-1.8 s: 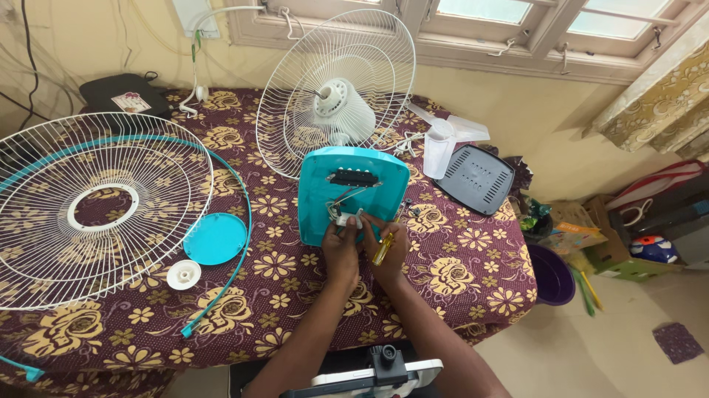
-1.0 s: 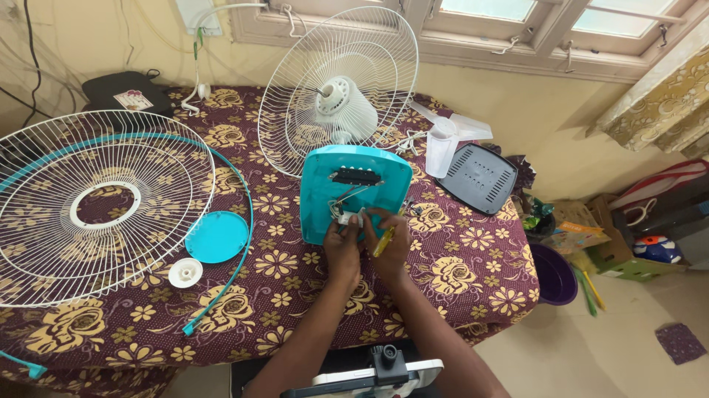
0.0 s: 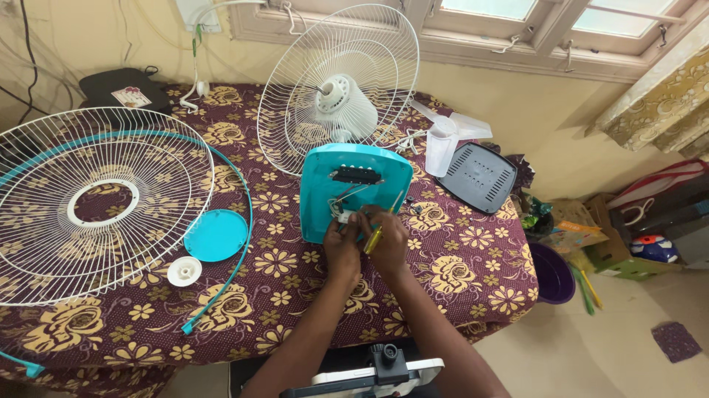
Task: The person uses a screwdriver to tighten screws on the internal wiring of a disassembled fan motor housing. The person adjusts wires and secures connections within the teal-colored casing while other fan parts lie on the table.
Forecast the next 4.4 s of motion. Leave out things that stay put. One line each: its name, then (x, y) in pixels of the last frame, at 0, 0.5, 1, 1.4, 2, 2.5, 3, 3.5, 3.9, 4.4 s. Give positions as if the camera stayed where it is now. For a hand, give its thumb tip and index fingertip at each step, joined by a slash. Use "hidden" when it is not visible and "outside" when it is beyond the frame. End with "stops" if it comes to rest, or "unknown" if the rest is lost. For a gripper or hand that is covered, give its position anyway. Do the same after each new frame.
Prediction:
yellow-handled screwdriver: (379, 231) (380, 230) (380, 231) (391, 239) (380, 243) (376, 244) (376, 243) (373, 244) (375, 245) (369, 243)
right hand: (360, 215)/(374, 221) (361, 216)/(375, 222) (361, 214)/(373, 220) (367, 231)/(382, 221) (375, 244)/(381, 242) (371, 245)/(375, 240) (371, 245)/(375, 238) (362, 248)/(369, 244) (371, 251)/(374, 241) (355, 254)/(365, 248)

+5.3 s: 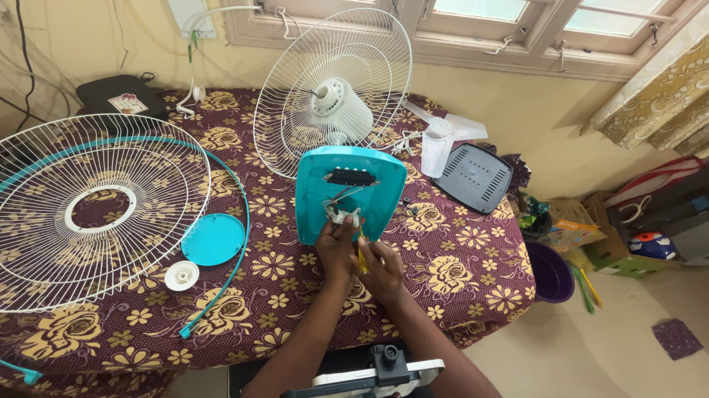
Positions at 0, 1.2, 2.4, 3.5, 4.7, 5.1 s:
right hand: (353, 255)/(363, 241) (359, 254)/(363, 254) (361, 264)/(363, 251) (354, 268)/(355, 248) (343, 268)/(361, 252) (358, 271)/(357, 248)

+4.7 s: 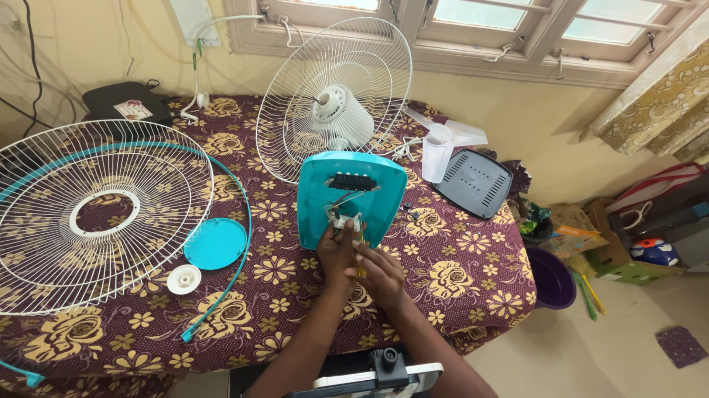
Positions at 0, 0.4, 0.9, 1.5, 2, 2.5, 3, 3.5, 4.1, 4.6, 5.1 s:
right hand: (343, 273)/(361, 257) (357, 276)/(357, 252) (357, 268)/(357, 261) (351, 273)/(360, 265) (348, 274)/(357, 266) (340, 281)/(363, 270) (358, 269)/(357, 257) (343, 271)/(353, 260) (338, 273)/(362, 269) (343, 269)/(364, 262) (362, 272)/(362, 258)

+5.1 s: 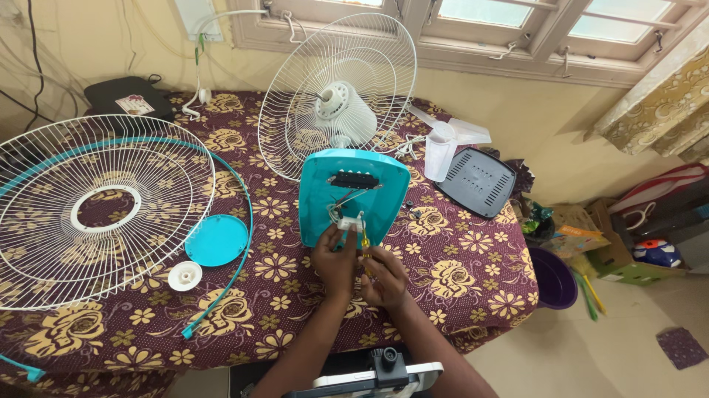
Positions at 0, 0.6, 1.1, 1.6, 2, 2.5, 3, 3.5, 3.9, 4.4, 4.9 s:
left hand: (352, 229)/(344, 223) (361, 240)/(348, 219) (368, 227)/(353, 214) (370, 238)/(361, 233) (370, 253)/(370, 240) (368, 252)/(372, 234) (372, 255)/(368, 242) (366, 255)/(370, 239) (367, 255)/(372, 240) (367, 255)/(372, 240) (368, 257)/(372, 247)
right hand: (363, 271)/(363, 257) (359, 271)/(360, 253) (352, 269)/(357, 261) (345, 277)/(363, 267) (343, 281)/(364, 267) (346, 275)/(357, 260) (343, 284)/(364, 267) (360, 270)/(365, 264) (359, 271)/(367, 266) (355, 273)/(371, 268) (353, 276)/(373, 265)

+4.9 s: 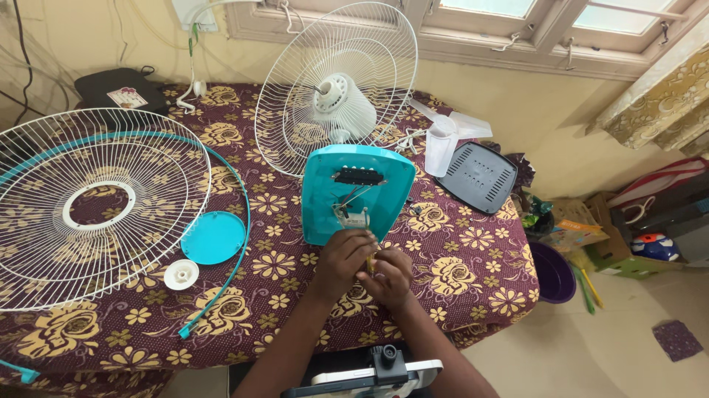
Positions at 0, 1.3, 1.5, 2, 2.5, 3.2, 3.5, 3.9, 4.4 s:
yellow-handled screwdriver: (369, 254) (367, 241) (369, 241) (369, 241) (371, 237) (377, 245) (376, 238) (374, 251) (370, 250)
left hand: (371, 254)/(375, 243) (316, 220)/(297, 190) (312, 220)/(296, 189) (317, 216)/(299, 190) (313, 219)/(298, 188) stops
right hand: (355, 273)/(375, 262) (355, 259)/(369, 258) (359, 256)/(376, 263) (359, 259)/(366, 249) (366, 254)/(363, 235) (370, 242)/(369, 226) (374, 243)/(374, 223) (365, 225)/(360, 237) (367, 223)/(362, 235)

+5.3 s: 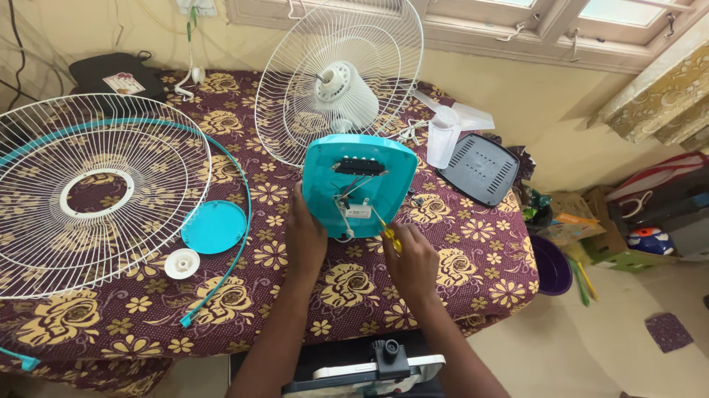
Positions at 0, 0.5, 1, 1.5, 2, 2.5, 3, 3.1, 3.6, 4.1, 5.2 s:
yellow-handled screwdriver: (388, 231) (384, 230) (384, 230) (381, 229) (376, 224) (373, 222) (373, 237) (373, 237) (371, 236) (367, 236) (375, 232)
right hand: (383, 233)/(390, 227) (379, 228)/(381, 226) (378, 228)/(381, 230) (377, 227)/(382, 238) (375, 230)/(376, 214) (373, 225)/(377, 232) (368, 214)/(363, 225) (369, 214)/(362, 225) (370, 211)/(363, 220) (373, 215)/(366, 220) (379, 238)/(367, 227)

